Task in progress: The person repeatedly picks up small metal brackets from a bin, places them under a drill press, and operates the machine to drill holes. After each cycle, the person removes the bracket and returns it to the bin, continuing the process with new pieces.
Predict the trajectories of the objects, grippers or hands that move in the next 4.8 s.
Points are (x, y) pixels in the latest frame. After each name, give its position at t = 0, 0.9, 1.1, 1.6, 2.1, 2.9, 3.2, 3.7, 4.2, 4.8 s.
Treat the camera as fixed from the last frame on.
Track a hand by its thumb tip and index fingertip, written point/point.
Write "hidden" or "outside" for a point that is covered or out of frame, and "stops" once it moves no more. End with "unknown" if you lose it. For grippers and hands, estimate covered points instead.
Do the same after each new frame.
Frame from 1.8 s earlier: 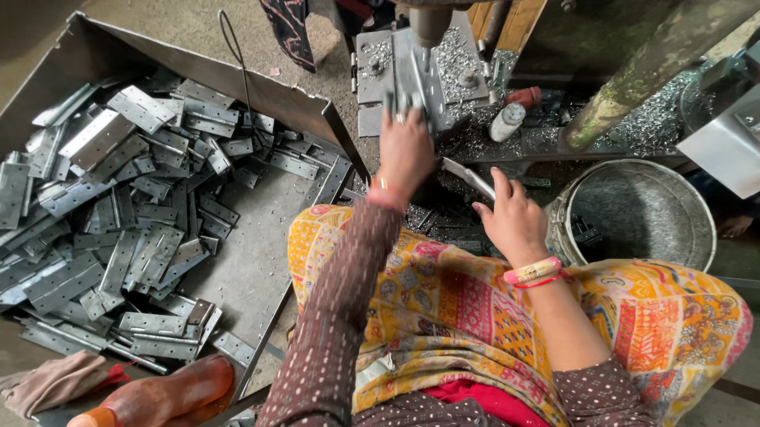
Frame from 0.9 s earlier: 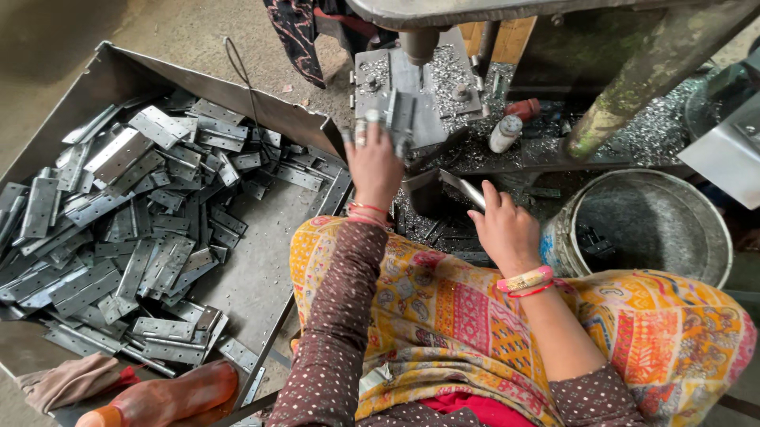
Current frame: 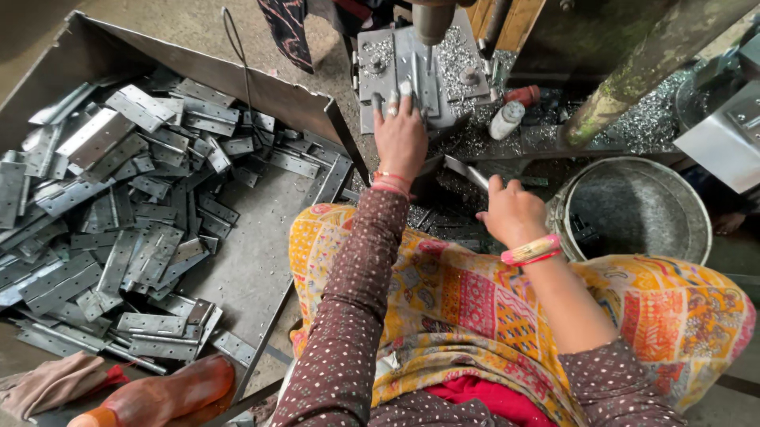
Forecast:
drill press lever handle: (470, 174) (474, 191) (474, 174) (499, 175) hidden hidden (502, 148) (502, 159) (486, 178) (479, 176)
steel hinge bracket: (416, 85) (419, 63) (418, 51) (418, 43) stops
steel hinge bracket: hidden hidden hidden hidden hidden hidden hidden (197, 211) (359, 104) (417, 110)
left hand: (418, 123)/(414, 115) (422, 106)/(421, 105) (420, 95)/(420, 101) (342, 125)/(337, 107) (186, 299)/(145, 327) (236, 275)/(202, 287) (250, 232)/(229, 222) (192, 234)/(183, 223) (339, 127)/(336, 101) (428, 140)/(411, 124)
right hand: (479, 221)/(501, 192) (480, 244)/(500, 200) (482, 225)/(505, 195) (501, 211)/(520, 184) (534, 190)/(559, 195) (530, 192)/(558, 197) (520, 190)/(544, 178) (517, 196)/(531, 174) (497, 210)/(510, 181) (487, 206)/(500, 179)

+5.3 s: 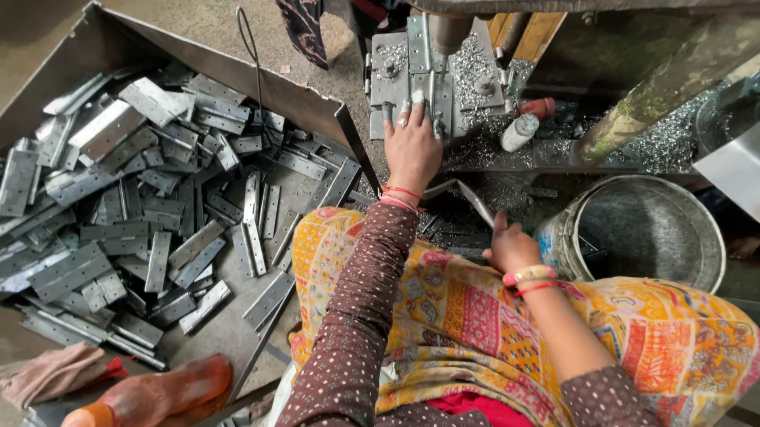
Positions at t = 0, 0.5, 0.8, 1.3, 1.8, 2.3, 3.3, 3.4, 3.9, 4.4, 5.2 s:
drill press lever handle: (475, 202) (476, 197) (475, 205) (478, 195) (481, 194) (491, 193) (474, 186) (475, 193) (476, 190) (476, 184) (475, 202)
steel hinge bracket: (432, 104) (428, 100) (430, 96) (432, 62) (431, 39) (452, 147) (428, 109) (428, 105) (431, 104) (429, 92) (425, 67)
left hand: (433, 135)/(425, 116) (432, 129)/(426, 122) (430, 128)/(426, 121) (435, 109)/(435, 107) (425, 92)/(427, 96) (449, 175)/(449, 160) (430, 134)/(422, 116) (430, 131)/(422, 112) (430, 128)/(426, 112) (426, 119)/(424, 109) (430, 110)/(430, 111)
right hand: (482, 254)/(504, 212) (483, 244)/(503, 216) (479, 257)/(504, 212) (477, 249)/(503, 204) (480, 255)/(507, 206) (483, 213)/(510, 178) (483, 225)/(499, 193) (485, 237)/(503, 201) (478, 241)/(505, 208) (481, 230)/(505, 206) (481, 245)/(502, 202)

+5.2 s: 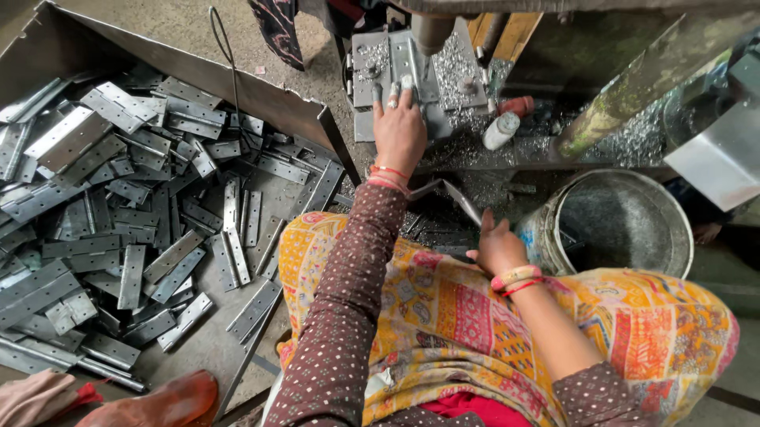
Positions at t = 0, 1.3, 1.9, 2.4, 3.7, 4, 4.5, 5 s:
drill press lever handle: (464, 202) (476, 189) (467, 194) (461, 195) (460, 207) (462, 188) (463, 198) (464, 196)
steel hinge bracket: (230, 259) (219, 235) (391, 118) (416, 120) (411, 78) (410, 71) (406, 59) (442, 156)
left hand: (417, 112)/(417, 113) (232, 248)/(232, 247) (398, 149)/(398, 127) (420, 154)/(413, 141) (414, 115)/(415, 116) (409, 118)/(410, 128) (406, 102)/(406, 104) (430, 161)/(431, 150)
right hand: (472, 244)/(490, 200) (490, 224)/(504, 201) (478, 225)/(489, 200) (472, 231)/(485, 207) (466, 252)/(487, 205) (468, 237)/(491, 202) (467, 244)/(489, 201) (472, 223)/(491, 187)

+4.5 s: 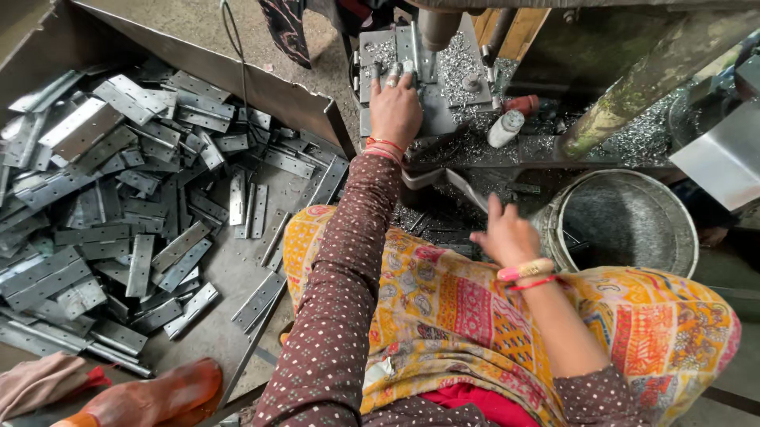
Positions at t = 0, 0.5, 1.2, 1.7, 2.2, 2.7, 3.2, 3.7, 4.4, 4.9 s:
drill press lever handle: (469, 191) (471, 189) (470, 188) (465, 198) (465, 196) (465, 206) (472, 207) (484, 190) (486, 201) (491, 197)
steel hinge bracket: (413, 50) (454, 150) (418, 119) (419, 105) (414, 82) (416, 71) (422, 58) (417, 76) stops
steel hinge bracket: (237, 199) (237, 199) (237, 199) (237, 199) (237, 199) (237, 199) (237, 199) (224, 207) (219, 208) (227, 210)
left hand: (413, 94)/(413, 97) (437, 154)/(438, 143) (424, 145)/(410, 130) (416, 137)/(412, 123) (416, 130)/(412, 130) (418, 120)/(420, 118) (420, 97)/(419, 101) (240, 180)/(236, 175) (233, 208)/(231, 196) (235, 212)/(230, 194)
right hand: (474, 237)/(496, 194) (479, 216)/(498, 180) (479, 217)/(494, 187) (473, 250)/(495, 204) (470, 253)/(493, 210) (466, 260)/(489, 216) (475, 256)/(501, 210) (497, 223)/(513, 204) (498, 231)/(513, 211) (502, 226)/(517, 211)

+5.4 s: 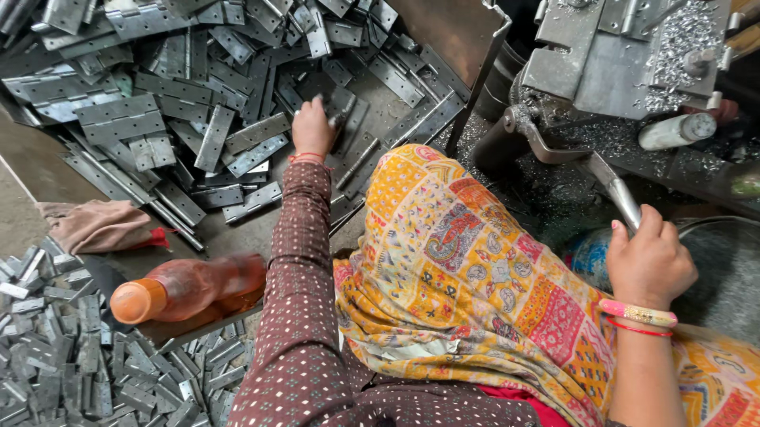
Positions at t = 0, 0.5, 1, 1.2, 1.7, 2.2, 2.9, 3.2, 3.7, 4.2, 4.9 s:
drill press lever handle: (619, 191) (620, 189) (617, 204) (618, 206) (613, 202) (615, 206) (617, 203) (680, 222) (687, 189) (687, 189) (690, 210)
steel hinge bracket: (323, 116) (325, 135) (397, 97) (561, 44) (575, 76) (568, 73) (563, 87) (658, 184) (710, 227) (672, 223) (605, 126)
steel hinge bracket: (347, 119) (352, 127) (367, 161) stops
left hand: (332, 120)/(321, 98) (333, 137)/(319, 106) (376, 115)/(380, 83) (487, 70)/(510, 38) (504, 89)/(525, 55) (496, 90)/(508, 47) (491, 117)/(509, 89) (564, 173)/(580, 152) (593, 232)/(601, 193) (588, 211)/(597, 186) (544, 124)/(539, 110)
right hand: (620, 230)/(646, 223) (620, 229)/(647, 222) (601, 231)/(628, 220) (595, 233)/(624, 221) (586, 228)/(611, 220) (585, 230)/(612, 220) (587, 228)/(612, 217) (633, 217)/(641, 193) (669, 220)/(668, 193) (662, 213)/(657, 200) (647, 212)/(647, 186)

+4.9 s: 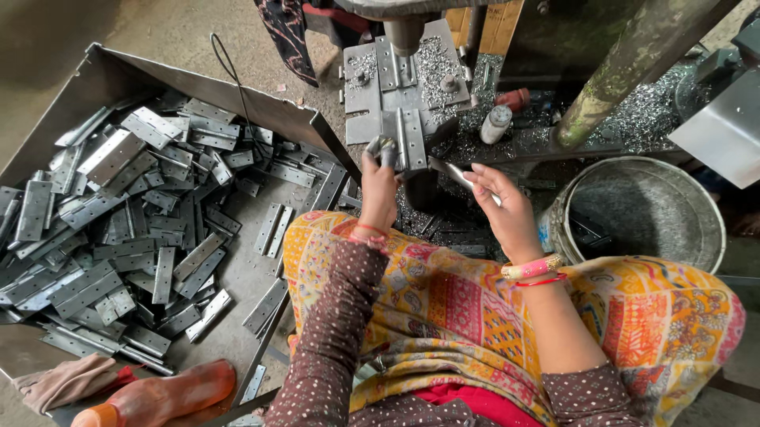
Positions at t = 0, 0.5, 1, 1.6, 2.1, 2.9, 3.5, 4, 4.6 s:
drill press lever handle: (458, 176) (461, 179) (446, 180) (449, 193) (452, 198) (447, 182) (446, 176) (448, 192) (443, 178)
steel hinge bracket: (401, 139) (399, 134) (396, 103) (395, 93) (397, 84) (398, 74) (396, 66) (390, 60) (390, 85)
left hand: (389, 151)/(386, 143) (401, 174)/(367, 152) (411, 130)/(401, 120) (399, 135)/(396, 120) (401, 121)/(398, 113) (403, 111)/(403, 110) (395, 103)/(397, 114) (388, 96)/(391, 100) (396, 121)/(397, 124)
right hand: (476, 188)/(472, 168) (465, 194)/(471, 170) (461, 202)/(475, 175) (465, 243)/(483, 221) (468, 244)/(485, 210) (460, 227)/(484, 199) (463, 228)/(485, 201) (464, 245)/(488, 200) (459, 215)/(474, 187)

